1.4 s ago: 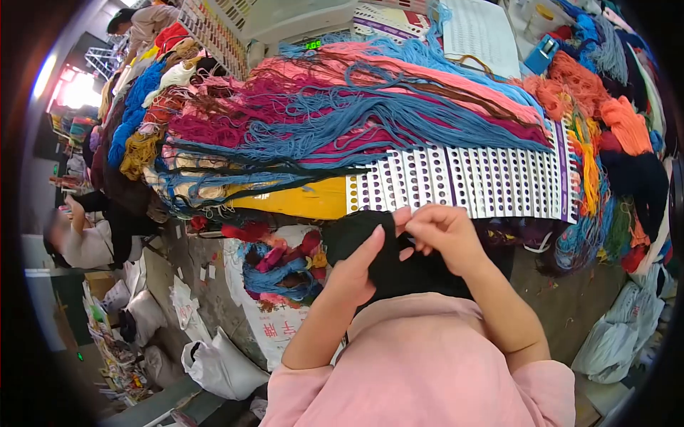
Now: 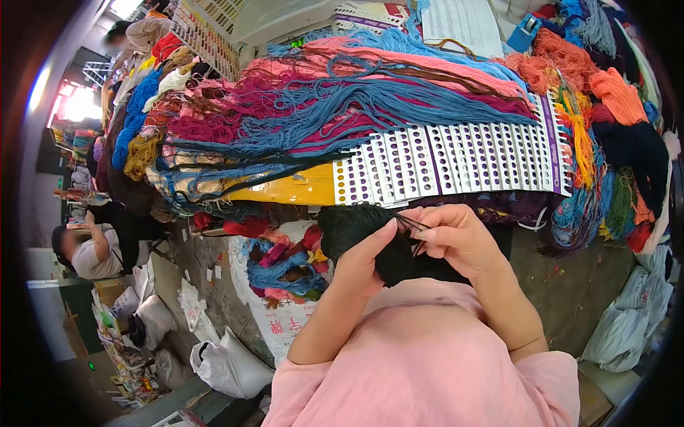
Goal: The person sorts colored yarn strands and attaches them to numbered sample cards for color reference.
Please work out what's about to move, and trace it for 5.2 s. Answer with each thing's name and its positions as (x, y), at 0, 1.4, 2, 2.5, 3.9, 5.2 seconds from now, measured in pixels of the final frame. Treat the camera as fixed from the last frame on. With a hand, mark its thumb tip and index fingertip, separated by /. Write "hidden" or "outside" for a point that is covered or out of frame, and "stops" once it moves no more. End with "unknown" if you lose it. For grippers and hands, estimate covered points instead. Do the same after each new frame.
black yarn skein: (361, 230) (355, 226) (345, 219) (270, 220) (293, 159) (343, 210)
black yarn strands: (410, 223) (407, 220) (406, 217) hidden (358, 142) (293, 165)
left hand: (392, 223)/(417, 213) (387, 220)/(412, 211) (379, 219)/(402, 213) (260, 190)/(272, 187) (308, 145)/(310, 158) (372, 202)/(396, 196)
right hand: (428, 231)/(420, 229) (412, 234)/(405, 234) (437, 232)/(436, 232) (558, 86)/(549, 79) (368, 166)/(370, 142) (401, 206)/(392, 212)

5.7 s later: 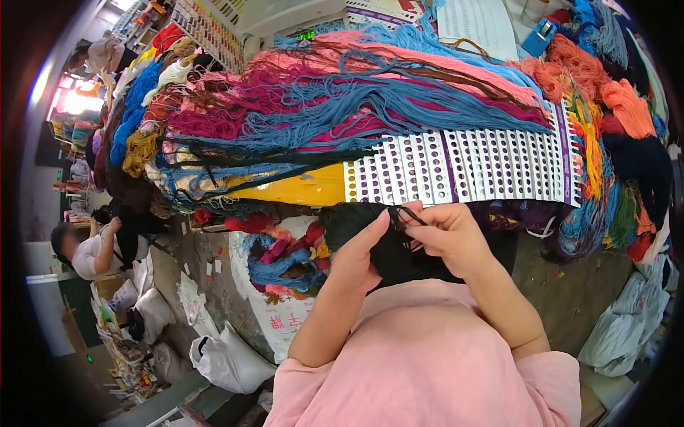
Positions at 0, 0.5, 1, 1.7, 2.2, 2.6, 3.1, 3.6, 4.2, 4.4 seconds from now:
black yarn skein: (361, 226) (362, 228) (357, 230) (331, 169) (347, 159) (349, 153) (319, 143) (340, 145) (297, 169) (235, 183)
black yarn strands: (408, 215) (411, 212) (432, 228) (472, 157) (468, 154) (457, 154) (434, 152) (392, 157) (349, 150) (301, 152)
left hand: (379, 210)/(411, 206) (376, 215)/(410, 212) (397, 236)/(409, 234) (389, 151)/(391, 165) (395, 145)/(397, 162) (390, 153)/(395, 162) (346, 140)/(348, 151) (368, 133)/(373, 139) (297, 134)/(297, 147) (200, 143)/(201, 147)
right hand: (415, 229)/(407, 227) (427, 228)/(415, 219) (447, 226)/(446, 227) (401, 150)/(402, 145) (399, 169)/(398, 147) (411, 153)/(403, 144) (387, 167)/(396, 145) (396, 165)/(404, 140) (393, 150)/(396, 130) (393, 151)/(396, 132)

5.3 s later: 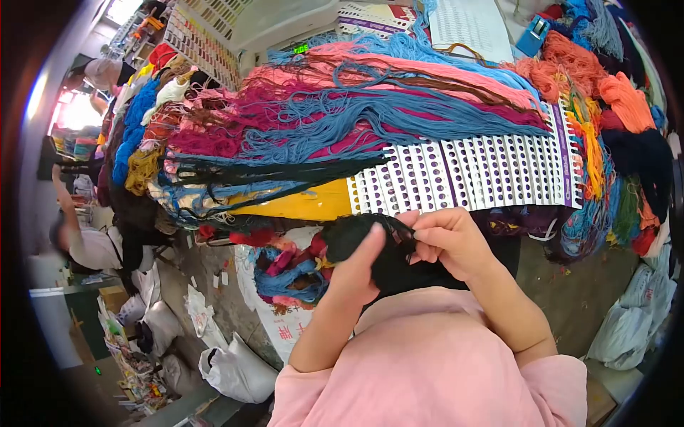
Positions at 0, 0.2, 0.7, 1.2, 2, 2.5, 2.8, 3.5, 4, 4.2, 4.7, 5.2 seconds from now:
black yarn skein: (361, 237) (363, 242) (370, 247) (372, 250) (372, 250) (368, 246) (279, 249) (355, 168) (346, 163) (367, 168) (245, 209) (382, 231)
black yarn strands: (404, 227) (414, 234) (426, 244) (426, 242) (432, 238) (435, 243) (501, 183) (492, 134) (485, 137) (486, 141) (322, 163) (316, 167)
left hand: (381, 225)/(412, 217) (401, 234)/(424, 226) (408, 238)/(427, 229) (415, 244)/(431, 236) (393, 235)/(429, 228) (396, 243)/(403, 240) (210, 253)/(215, 240) (399, 151)/(404, 167) (374, 155)/(383, 159) (408, 164)/(406, 180) (203, 175)/(213, 169) (387, 213)/(423, 208)
right hand: (421, 234)/(414, 236) (435, 239)/(424, 240) (446, 240)/(434, 249) (437, 252)/(430, 253) (432, 254)/(421, 247) (452, 244)/(446, 246) (670, 164)/(667, 158) (409, 180)/(410, 156) (421, 167)/(415, 155) (421, 159)/(419, 147) (407, 173)/(412, 150) (429, 229)/(419, 229)

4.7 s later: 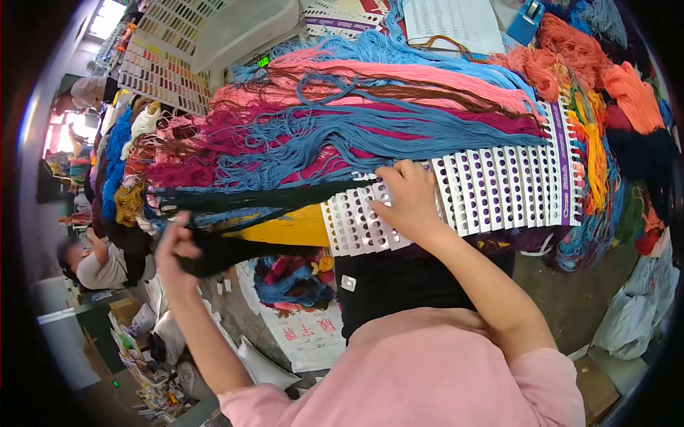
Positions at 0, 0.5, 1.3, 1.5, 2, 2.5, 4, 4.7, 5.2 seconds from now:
black yarn skein: (219, 252) (342, 284) (338, 296) (337, 298) (337, 298) (336, 305) (330, 198) (347, 189) (210, 259)
black yarn strands: (289, 195) (268, 224) hidden hidden hidden hidden hidden hidden hidden
black yarn strands: hidden hidden (382, 298) (380, 299) (380, 297) (383, 304) (497, 151) (496, 154) (285, 197)
left hand: (173, 226)/(183, 217) (344, 271)/(388, 255) (374, 291)/(391, 279) (375, 295)/(392, 282) (380, 295)/(393, 281) (355, 291)/(391, 286) (388, 181)/(392, 199) (397, 188)/(400, 189) (143, 231)/(151, 219)
right hand: (379, 202)/(383, 177) (395, 279)/(385, 277) (406, 293)/(393, 295) (404, 294)/(393, 297) (399, 303)/(394, 298) (418, 294)/(407, 291) (401, 201)/(401, 179) (419, 180)/(413, 170) (395, 196)/(399, 172)

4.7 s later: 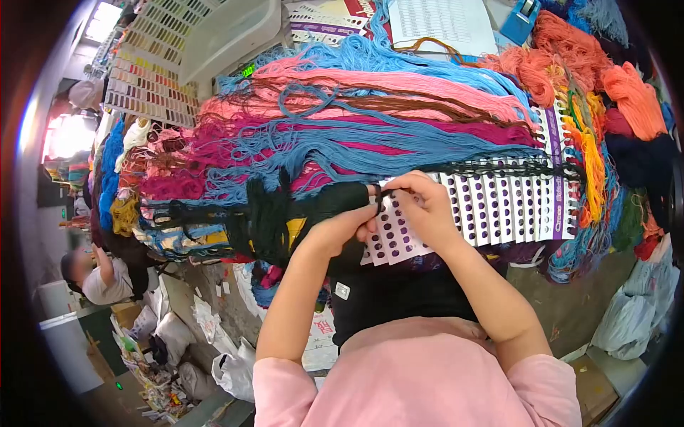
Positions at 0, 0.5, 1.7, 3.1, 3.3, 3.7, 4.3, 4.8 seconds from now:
black yarn skein: (326, 207) (200, 272) (328, 322) (327, 318) (270, 288) (312, 225) (338, 208) (331, 206)
black yarn strands: (481, 170) (271, 210) (250, 268) hidden hidden hidden hidden hidden
black yarn strands: hidden hidden (371, 349) (386, 356) (462, 304) (511, 205) (508, 169) (494, 175)
left hand: (377, 205)/(381, 206) (137, 249)/(143, 236) (358, 317)/(391, 310) (338, 321)/(343, 318) (205, 291)/(206, 290) (369, 204)/(376, 208) (387, 191)/(394, 200) (370, 193)/(374, 206)
right hand: (400, 197)/(393, 188) (376, 213)/(380, 188) (399, 329)/(390, 331) (442, 325)/(436, 323) (663, 197)/(662, 195) (417, 192)/(419, 190) (402, 213)/(401, 188) (403, 203)/(403, 181)

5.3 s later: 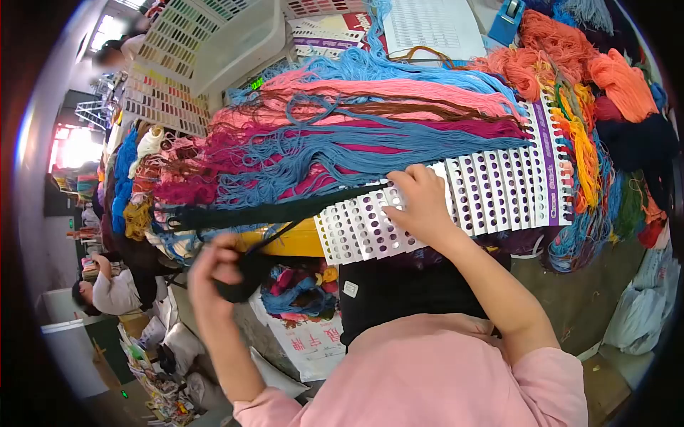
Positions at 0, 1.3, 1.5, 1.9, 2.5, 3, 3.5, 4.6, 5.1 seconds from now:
black yarn skein: (244, 272) (334, 309) (335, 311) (338, 317) (336, 321) (339, 318) (278, 282) (351, 194) (331, 198)
black yarn strands: (294, 217) (263, 255) hidden hidden hidden hidden hidden hidden hidden
black yarn strands: hidden (379, 309) (383, 310) (395, 316) (387, 324) (385, 319) (460, 258) (514, 157) (478, 166)
left hand: (208, 248)/(222, 236) (347, 295)/(394, 289) (350, 296)/(395, 289) (363, 312)/(405, 295) (373, 323)/(391, 308) (365, 314)/(386, 305) (210, 285)/(210, 284) (388, 180)/(397, 187) (355, 188)/(357, 205)
right hand: (392, 206)/(395, 184) (396, 308)/(393, 310) (393, 306)/(392, 311) (395, 319)/(388, 315) (407, 318)/(402, 320) (389, 322)/(389, 321) (650, 177)/(648, 178) (421, 200)/(420, 179) (414, 195)/(416, 173)

